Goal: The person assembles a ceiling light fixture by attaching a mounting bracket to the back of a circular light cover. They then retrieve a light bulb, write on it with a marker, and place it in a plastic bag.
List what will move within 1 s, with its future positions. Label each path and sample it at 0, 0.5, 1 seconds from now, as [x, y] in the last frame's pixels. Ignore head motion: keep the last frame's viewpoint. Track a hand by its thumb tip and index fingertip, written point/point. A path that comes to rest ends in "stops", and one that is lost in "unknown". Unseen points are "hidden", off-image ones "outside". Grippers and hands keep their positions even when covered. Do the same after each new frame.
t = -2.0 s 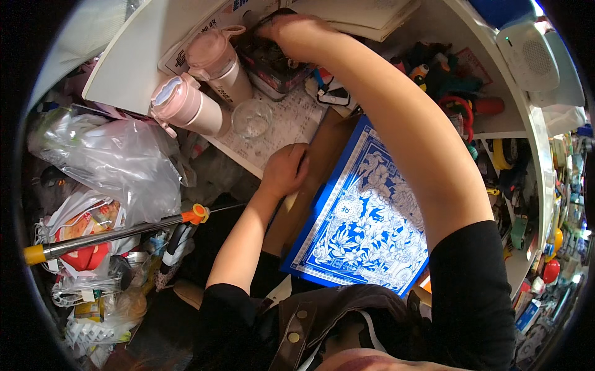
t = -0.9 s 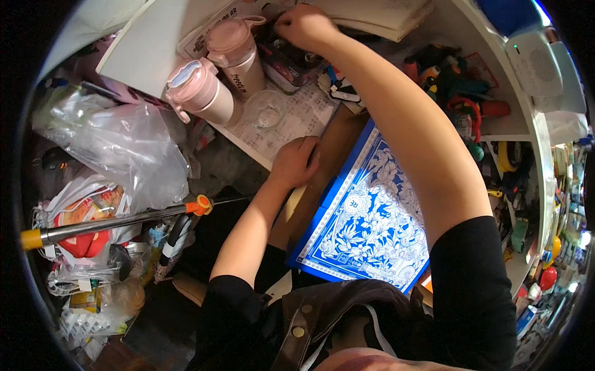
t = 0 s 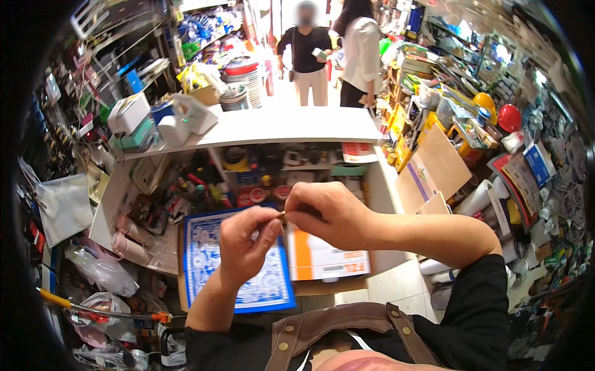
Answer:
small thin metal piece: [282, 214] [368, 68] [335, 60]
left hand: [279, 224]/[279, 219] [372, 72]/[368, 75] [340, 68]/[340, 71]
right hand: [290, 220]/[297, 213] [492, 248]/[490, 251] [479, 232]/[477, 234]

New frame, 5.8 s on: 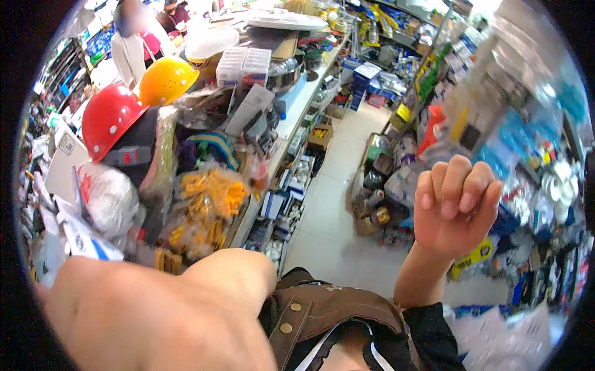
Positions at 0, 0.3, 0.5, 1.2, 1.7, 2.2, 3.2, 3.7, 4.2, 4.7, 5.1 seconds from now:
white plastic mounting bracket: hidden hidden hidden [274, 9] [274, 9] [274, 9] [274, 9] hidden hidden hidden [243, 27]
right hand: [503, 183]/[462, 206] [389, 48]/[375, 66] [350, 26]/[347, 37] [346, 20]/[346, 22] [313, 3]/[312, 7] outside [324, 10]/[321, 10] [323, 10]/[322, 11] [322, 10]/[320, 12] [317, 4]/[315, 4] outside

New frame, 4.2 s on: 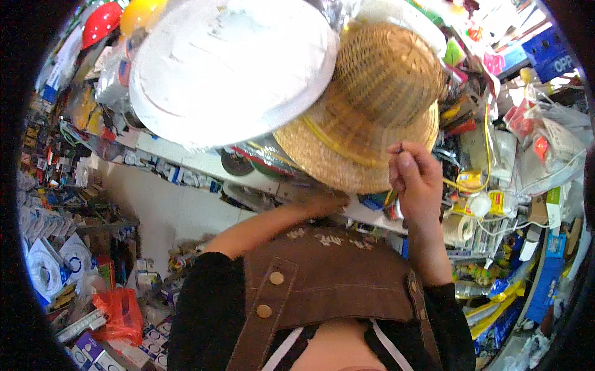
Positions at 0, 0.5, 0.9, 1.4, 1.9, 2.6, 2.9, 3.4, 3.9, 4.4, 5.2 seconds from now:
round white ceiling light: [232, 67] [232, 67] [232, 67] [232, 67] [232, 67] [232, 67] [232, 67] [232, 67] [229, 61] [234, 61] [239, 56]
white plastic mounting bracket: hidden hidden [237, 4] outside [338, 90] [324, 113] [338, 137] [319, 170] [311, 76] [268, 63] [292, 47]
yellow electrical cable: [444, 182] [460, 188] [463, 193] [474, 220] [434, 191] [487, 190] [471, 199] [459, 210] [448, 192] [433, 175] [416, 138]
left hand: [341, 208]/[342, 195] [315, 218]/[325, 214] outside outside [305, 109]/[292, 78] [283, 103]/[291, 93] [298, 113]/[312, 105] [292, 110]/[315, 116] [250, 49]/[258, 36] [247, 14]/[247, 11] [250, 27]/[267, 15]
right hand: [403, 153]/[391, 148] [400, 116]/[400, 110] [494, 152]/[494, 148] [517, 199]/[512, 188] [417, 137]/[419, 109] [546, 164]/[545, 159] [502, 159]/[502, 150] [360, 225]/[360, 182] [323, 117]/[337, 83] [273, 94]/[285, 67] [286, 74]/[304, 54]

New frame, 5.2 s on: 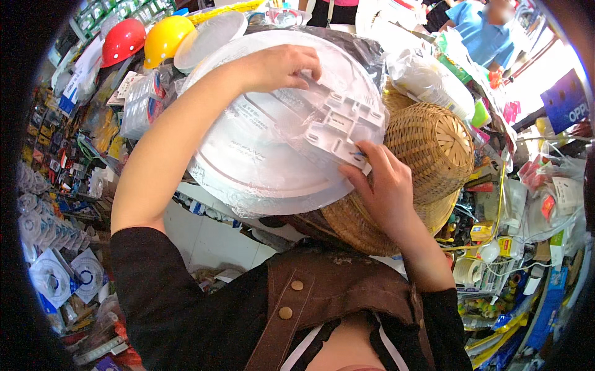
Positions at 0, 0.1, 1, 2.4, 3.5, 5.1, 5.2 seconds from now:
white plastic mounting bracket: [342, 125] [333, 117] [334, 92] [325, 103] [322, 99] [319, 110] [315, 110]
yellow electrical cable: [448, 248] [449, 246] [437, 229] [388, 177] [450, 221] [386, 215] [384, 215]
left hand: [297, 92]/[314, 80] [305, 80]/[316, 70] [309, 52]/[301, 53] [309, 55]/[299, 55] [317, 89]/[320, 89] [300, 140]/[291, 114] [303, 143]/[290, 114]
right hand: [343, 167]/[360, 147] [332, 160]/[350, 141] [348, 118]/[354, 105] [358, 112]/[370, 90] [331, 131]/[337, 96] [341, 148]/[355, 116] [343, 144]/[359, 112]

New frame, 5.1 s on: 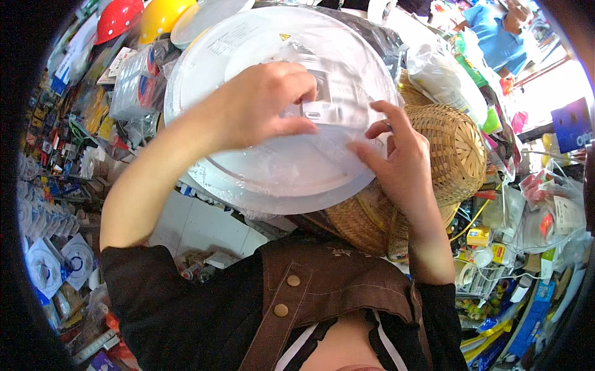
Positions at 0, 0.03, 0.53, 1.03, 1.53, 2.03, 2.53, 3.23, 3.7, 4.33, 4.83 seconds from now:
white plastic mounting bracket: [333, 100] [329, 100] [320, 104] [322, 98] [321, 98] [310, 96] [342, 108] [354, 137] [343, 176] [340, 213] [383, 187]
yellow electrical cable: [396, 223] [394, 222] [389, 218] [460, 227] [459, 222] [458, 222] [464, 232] [391, 245] [402, 263] [397, 278] [393, 277]
left hand: [309, 134]/[299, 102] [312, 137]/[299, 102] [288, 143]/[302, 98] [257, 93]/[262, 53] [246, 88]/[252, 54] unknown
right hand: [354, 145]/[372, 110] [356, 141]/[376, 107] [361, 118]/[365, 94] [327, 140]/[336, 107] [326, 133]/[329, 100] [315, 131]/[319, 98] [353, 155]/[367, 113] [361, 191]/[390, 128] [430, 199]/[412, 169] [406, 226]/[407, 216] [387, 224]/[388, 218]

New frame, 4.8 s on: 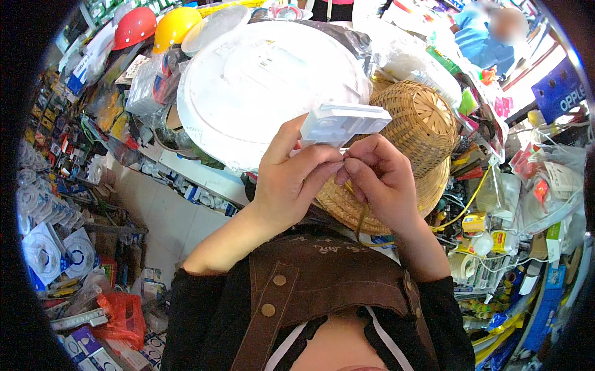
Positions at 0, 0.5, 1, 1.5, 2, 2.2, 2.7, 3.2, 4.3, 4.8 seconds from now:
white plastic mounting bracket: [338, 128] [328, 122] [336, 130] [333, 137] [329, 136] [315, 138] [305, 154] [289, 169] [290, 164] [296, 163]
yellow electrical cable: [363, 218] [364, 202] [362, 206] [365, 216] [364, 217] [368, 211] [369, 206] [370, 208] [321, 173] [317, 181]
left hand: [333, 168]/[336, 155] [331, 163]/[328, 144] [327, 163]/[327, 157] [325, 167]/[324, 163] [322, 162]/[318, 161] [307, 148]/[300, 113] [294, 155]/[310, 136] [277, 174]/[284, 155] [274, 165]/[296, 148] [279, 173]/[299, 149]
right hand: [349, 163]/[349, 159] [351, 162]/[351, 158] [341, 179]/[342, 166] [340, 174]/[340, 164] [341, 174]/[339, 161] [363, 167]/[362, 154] [364, 162]/[360, 152] [362, 185]/[366, 170] [323, 184]/[322, 169] [325, 185]/[322, 166]

